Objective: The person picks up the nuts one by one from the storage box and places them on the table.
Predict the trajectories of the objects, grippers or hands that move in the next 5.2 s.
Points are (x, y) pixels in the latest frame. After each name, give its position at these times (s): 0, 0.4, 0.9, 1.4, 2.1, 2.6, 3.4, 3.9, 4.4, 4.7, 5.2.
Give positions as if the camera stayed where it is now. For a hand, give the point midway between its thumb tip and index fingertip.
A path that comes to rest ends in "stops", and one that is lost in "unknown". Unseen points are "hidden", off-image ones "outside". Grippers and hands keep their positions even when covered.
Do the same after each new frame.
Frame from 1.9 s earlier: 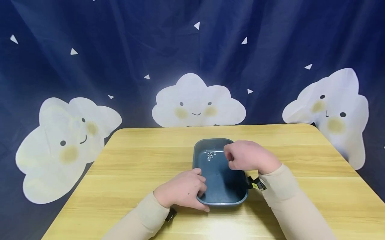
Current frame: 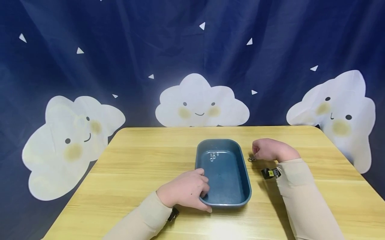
right hand: (257, 156) (259, 159) (260, 161) (259, 160) (259, 161) (258, 160) (250, 153) (243, 154) (227, 154) (217, 155) (211, 155)

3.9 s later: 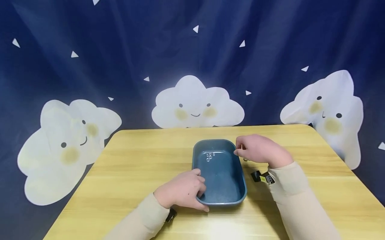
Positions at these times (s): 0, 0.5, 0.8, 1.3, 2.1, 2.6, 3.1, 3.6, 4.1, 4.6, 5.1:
small silver hex nut: hidden hidden hidden hidden (211, 161) (213, 164) (215, 167) (216, 169) (216, 169) (216, 166) (222, 158)
right hand: (238, 153) (222, 154) (213, 155) (207, 155) (207, 163) (212, 167) (215, 168) (217, 170) (217, 169) (216, 166) (223, 159)

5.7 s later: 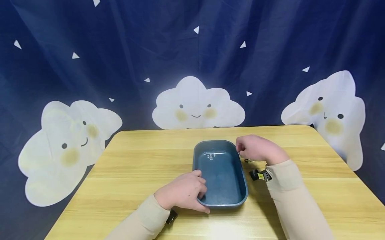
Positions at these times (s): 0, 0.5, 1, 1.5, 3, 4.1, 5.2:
small silver hex nut: (239, 151) (251, 149) (256, 156) (257, 158) stops
right hand: (242, 153) (253, 151) (258, 156) (261, 160) (247, 151) (211, 157) (209, 167)

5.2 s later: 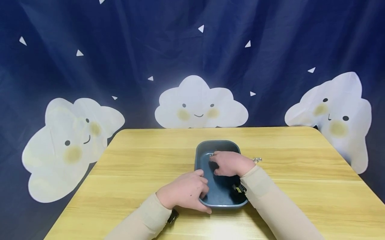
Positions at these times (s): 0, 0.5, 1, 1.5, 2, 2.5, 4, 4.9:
small silver hex nut: hidden (215, 164) (219, 172) (219, 174) (218, 173) (223, 164) (251, 156) (247, 157)
right hand: (212, 168) (214, 169) (220, 173) (221, 174) (221, 175) (225, 165) (254, 158) (248, 156)

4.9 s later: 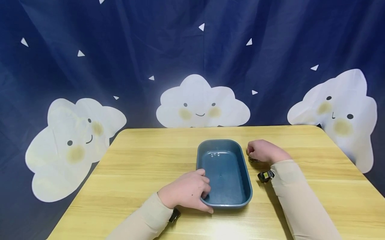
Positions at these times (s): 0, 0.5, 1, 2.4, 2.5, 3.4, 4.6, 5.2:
small silver hex nut: (218, 155) (218, 155) (218, 155) (218, 155) (218, 155) hidden (221, 163) (224, 169)
right hand: (250, 155) (249, 153) (246, 150) (229, 150) (226, 152) (215, 159) (221, 166) (225, 169)

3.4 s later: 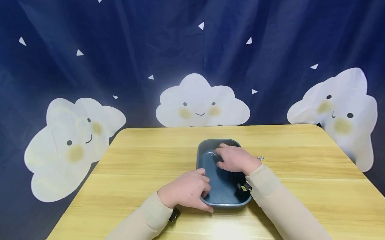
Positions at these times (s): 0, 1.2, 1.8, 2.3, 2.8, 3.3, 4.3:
small silver hex nut: hidden (221, 162) (223, 168) (224, 169) (222, 165) (224, 158) (236, 149)
right hand: (215, 159) (221, 165) (225, 168) (225, 170) (224, 166) (226, 160) (237, 150)

